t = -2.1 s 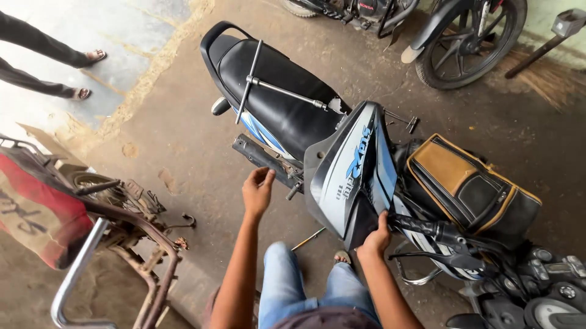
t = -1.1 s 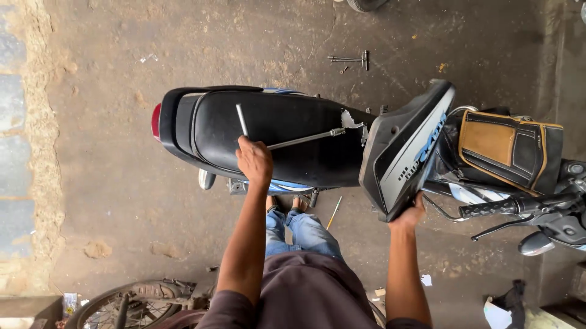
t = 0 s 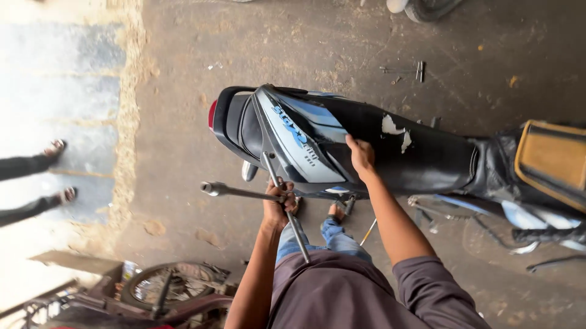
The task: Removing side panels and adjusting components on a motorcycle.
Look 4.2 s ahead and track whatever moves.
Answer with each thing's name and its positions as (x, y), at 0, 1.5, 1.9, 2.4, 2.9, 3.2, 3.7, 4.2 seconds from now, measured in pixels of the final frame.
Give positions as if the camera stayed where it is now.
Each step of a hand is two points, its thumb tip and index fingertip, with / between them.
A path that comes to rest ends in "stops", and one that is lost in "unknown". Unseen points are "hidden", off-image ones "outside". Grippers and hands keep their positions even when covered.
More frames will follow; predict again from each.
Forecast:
blue and silver side panel: (300, 137) (314, 132) stops
large steel T-handle wrench: (264, 196) (385, 291) (375, 248) (361, 232) (358, 220) (367, 224) (369, 227) (353, 220)
small steel socket: (211, 188) (386, 224) (379, 193) (373, 179) (369, 171) (373, 177) (378, 177) (370, 173)
left hand: (283, 189)/(279, 181) (381, 237)/(380, 231) (376, 204)/(375, 200) (375, 193)/(374, 187) (375, 184)/(373, 178) (374, 192)/(371, 185) (377, 190)/(376, 180) (373, 191)/(373, 188)
right hand: (349, 135)/(351, 147) (365, 287)/(366, 291) (356, 244)/(359, 239) (357, 234)/(358, 230) (356, 225)/(357, 222) (363, 227)/(365, 223) (357, 230)/(367, 227) (351, 227)/(353, 220)

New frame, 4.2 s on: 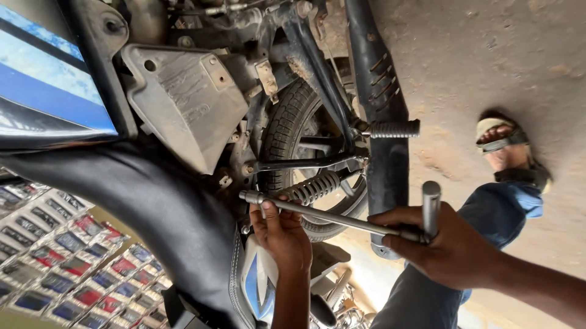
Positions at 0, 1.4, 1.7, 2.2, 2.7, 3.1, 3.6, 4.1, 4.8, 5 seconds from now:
large steel T-handle wrench: (371, 227) (312, 243) (321, 238) (326, 218) (305, 217) (280, 238) (300, 223) (318, 219) (289, 233) (336, 206)
small steel socket: (251, 196) (214, 196) (222, 186) hidden hidden hidden hidden hidden hidden hidden
left hand: (265, 205)/(264, 198) (259, 191)/(278, 209) (266, 178)/(283, 200) (273, 163)/(283, 194) (240, 167)/(256, 201) (237, 170)/(257, 202) (232, 177)/(251, 206) (236, 176)/(256, 205) (231, 176)/(250, 201) (231, 180)/(250, 203)
right hand: (385, 244)/(370, 228) (342, 258)/(317, 230) (341, 243)/(356, 175) (351, 328)/(335, 290) (336, 180)/(343, 165) outside (334, 167)/(331, 151) (397, 318)/(376, 264) outside/(353, 324) (426, 230)/(414, 215)

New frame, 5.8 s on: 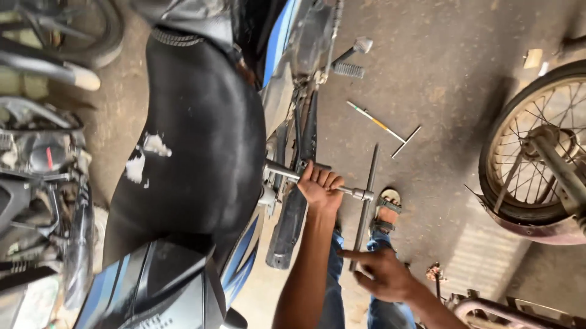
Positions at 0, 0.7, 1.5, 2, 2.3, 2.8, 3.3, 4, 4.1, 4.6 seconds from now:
left hand: (309, 159)/(313, 182) (303, 161)/(308, 182) (301, 161)/(308, 182) (296, 156)/(303, 178) (294, 158)/(301, 178) (293, 158)/(300, 178) (292, 159)/(298, 179) (290, 161)/(298, 180) stops
right hand: (362, 267)/(345, 251) (374, 258)/(352, 236) (362, 225)/(359, 231) (385, 242)/(363, 219) (369, 193)/(361, 191) (373, 252)/(356, 244) (397, 208)/(391, 210) (379, 247)/(367, 242) (371, 251)/(359, 237) (393, 218)/(369, 208)

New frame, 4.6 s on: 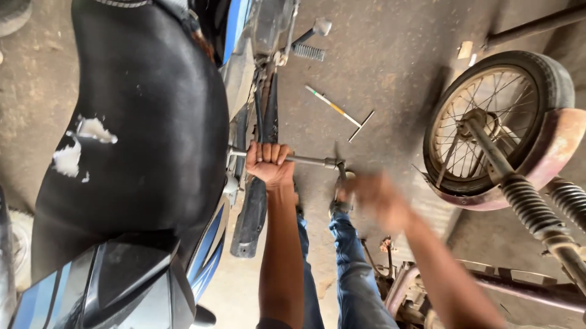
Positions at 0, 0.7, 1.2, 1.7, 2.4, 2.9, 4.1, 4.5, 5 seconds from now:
large steel T-handle wrench: (316, 162) (315, 164) (310, 164) (296, 169) (323, 188) (348, 196) (371, 190) (362, 165) (347, 136)
small steel socket: hidden hidden hidden hidden (296, 165) (329, 157) (349, 171) hidden hidden
left hand: (252, 143)/(260, 162) (252, 144)/(258, 164) (250, 144)/(255, 162) (233, 163)/(230, 150) (286, 166)/(293, 155) (321, 153)/(328, 148) (351, 162)/(351, 162) (348, 157)/(342, 153) (334, 134)/(331, 132)
right hand: (360, 192)/(337, 184) (362, 201)/(342, 190) (318, 171)/(323, 168) (312, 161)/(315, 167) (338, 181)/(341, 193) (355, 196)/(356, 205) (381, 194)/(376, 199) (369, 169)/(362, 174) (352, 149)/(347, 149)

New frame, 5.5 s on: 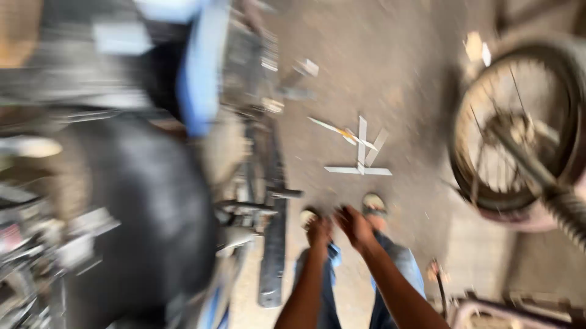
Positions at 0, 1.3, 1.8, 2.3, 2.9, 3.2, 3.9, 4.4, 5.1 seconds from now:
black torn motorcycle seat: (142, 219) (142, 219) (142, 219) (142, 219) (168, 270) (165, 260) (173, 250) (146, 272) (91, 236)
small steel socket: hidden hidden hidden hidden (81, 269) (92, 259) hidden hidden hidden
left hand: (323, 217)/(327, 217) outside outside outside (74, 271)/(99, 275) (84, 259)/(104, 263) (104, 264)/(113, 238) (37, 267)/(83, 260) outside/(39, 257)
right hand: (350, 207)/(340, 204) outside (47, 13)/(53, 12) (123, 34)/(150, 49) (224, 218)/(229, 235) (195, 211)/(193, 203) (194, 202)/(202, 200) (182, 207)/(195, 203) outside/(66, 123)

